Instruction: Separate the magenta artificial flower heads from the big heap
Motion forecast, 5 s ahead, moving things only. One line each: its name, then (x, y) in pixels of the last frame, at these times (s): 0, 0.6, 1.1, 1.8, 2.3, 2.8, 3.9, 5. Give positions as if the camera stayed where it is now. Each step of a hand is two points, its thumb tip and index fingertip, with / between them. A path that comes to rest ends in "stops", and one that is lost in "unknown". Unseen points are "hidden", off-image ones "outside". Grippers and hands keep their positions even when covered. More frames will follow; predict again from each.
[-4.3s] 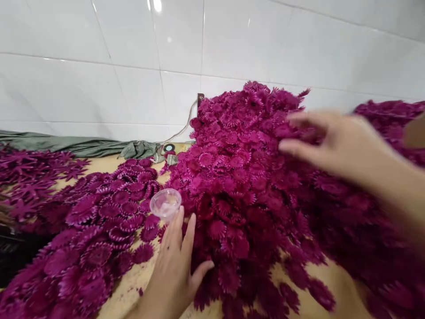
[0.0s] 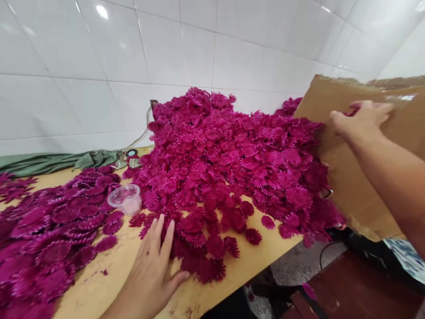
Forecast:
brown cardboard sheet: (362, 155) (287, 117) stops
handful of magenta flower heads: hidden hidden (188, 206) (189, 102) hidden hidden hidden hidden
magenta flower head: hidden hidden hidden hidden hidden hidden outside (140, 210)
left hand: (180, 263)/(175, 224) (187, 186)/(160, 170) (191, 182)/(190, 179) (182, 217)/(185, 190) unknown
right hand: (327, 112)/(349, 110) (245, 255)/(254, 205) (182, 230)/(193, 183) (185, 109)/(188, 107) unknown

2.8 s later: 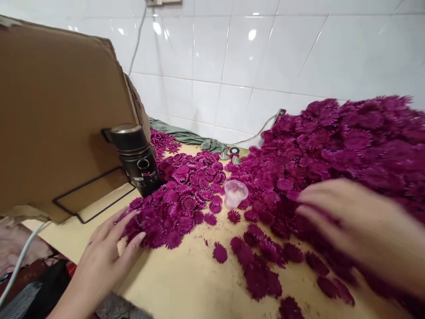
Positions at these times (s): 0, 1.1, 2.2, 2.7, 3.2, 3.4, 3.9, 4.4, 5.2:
magenta flower head: hidden (174, 238) (258, 216) hidden hidden hidden hidden hidden hidden
left hand: (141, 233)/(139, 211) (172, 238)/(176, 235) (258, 223)/(255, 220) (232, 247)/(235, 237) (228, 238)/(228, 220) (226, 234)/(230, 220) (219, 229)/(225, 223) (221, 223)/(224, 211) (224, 231)/(226, 232)
right hand: (277, 191)/(275, 191) (176, 246)/(181, 230) (261, 222)/(259, 219) (282, 264)/(288, 228) (276, 264)/(276, 240) outside/(206, 286) (308, 287)/(302, 256) outside/(302, 274) (288, 187)/(262, 195)

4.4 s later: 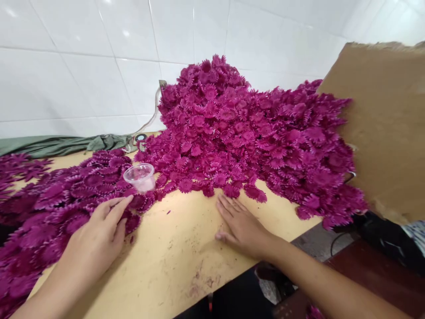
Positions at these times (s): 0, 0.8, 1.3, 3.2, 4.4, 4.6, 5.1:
left hand: (124, 216)/(133, 202) (136, 220)/(146, 219) (134, 223)/(142, 225) (153, 188)/(149, 194) (149, 174)/(148, 176) (145, 173)/(143, 171) (180, 188)/(180, 191)
right hand: (213, 237)/(215, 203) (160, 144)/(156, 164) (132, 207)/(141, 189) (150, 175)/(154, 171) (159, 196)/(161, 196) (138, 236)/(143, 223) (182, 186)/(183, 196)

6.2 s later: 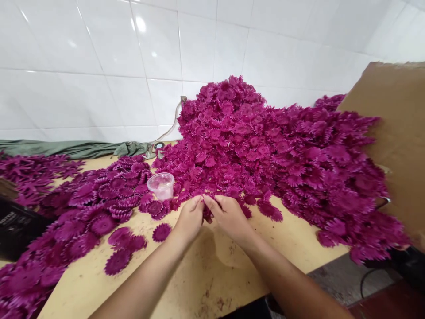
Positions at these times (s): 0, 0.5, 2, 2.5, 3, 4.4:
magenta flower head: (208, 211) (211, 208) (131, 232) (171, 238) (197, 242) (208, 205)
left hand: (209, 197)/(207, 209) (215, 202)/(211, 207) (137, 237)/(120, 243) unknown
right hand: (204, 198)/(208, 214) (214, 192)/(205, 193) unknown

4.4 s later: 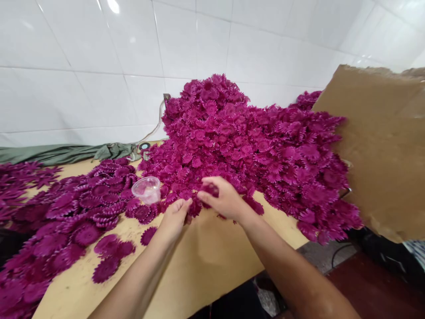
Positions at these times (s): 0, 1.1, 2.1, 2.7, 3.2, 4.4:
magenta flower head: (193, 207) (198, 211) (192, 203) (184, 208) (180, 209) (182, 203)
left hand: (197, 197)/(189, 211) (202, 203)/(198, 207) (195, 200)/(197, 205) (187, 195)/(187, 209) (187, 196)/(186, 207) (196, 200)/(192, 209)
right hand: (202, 192)/(202, 181) (203, 182)/(199, 184) (196, 195)/(188, 194) (187, 205)/(183, 202) (185, 201)/(186, 195) (198, 187)/(202, 176)

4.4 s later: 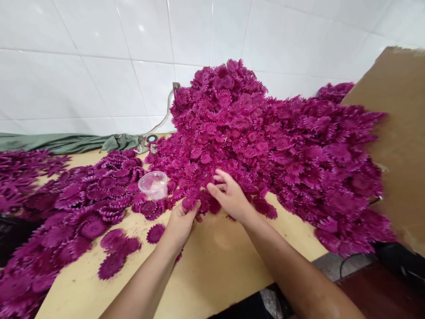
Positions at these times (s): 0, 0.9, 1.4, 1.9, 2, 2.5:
magenta flower head: (191, 202) (197, 204) (201, 205) stops
right hand: (207, 186)/(211, 173) (197, 211)/(193, 206) (218, 182)/(221, 170) (204, 199)/(204, 200) (211, 191)/(211, 193) (198, 212)/(196, 203)

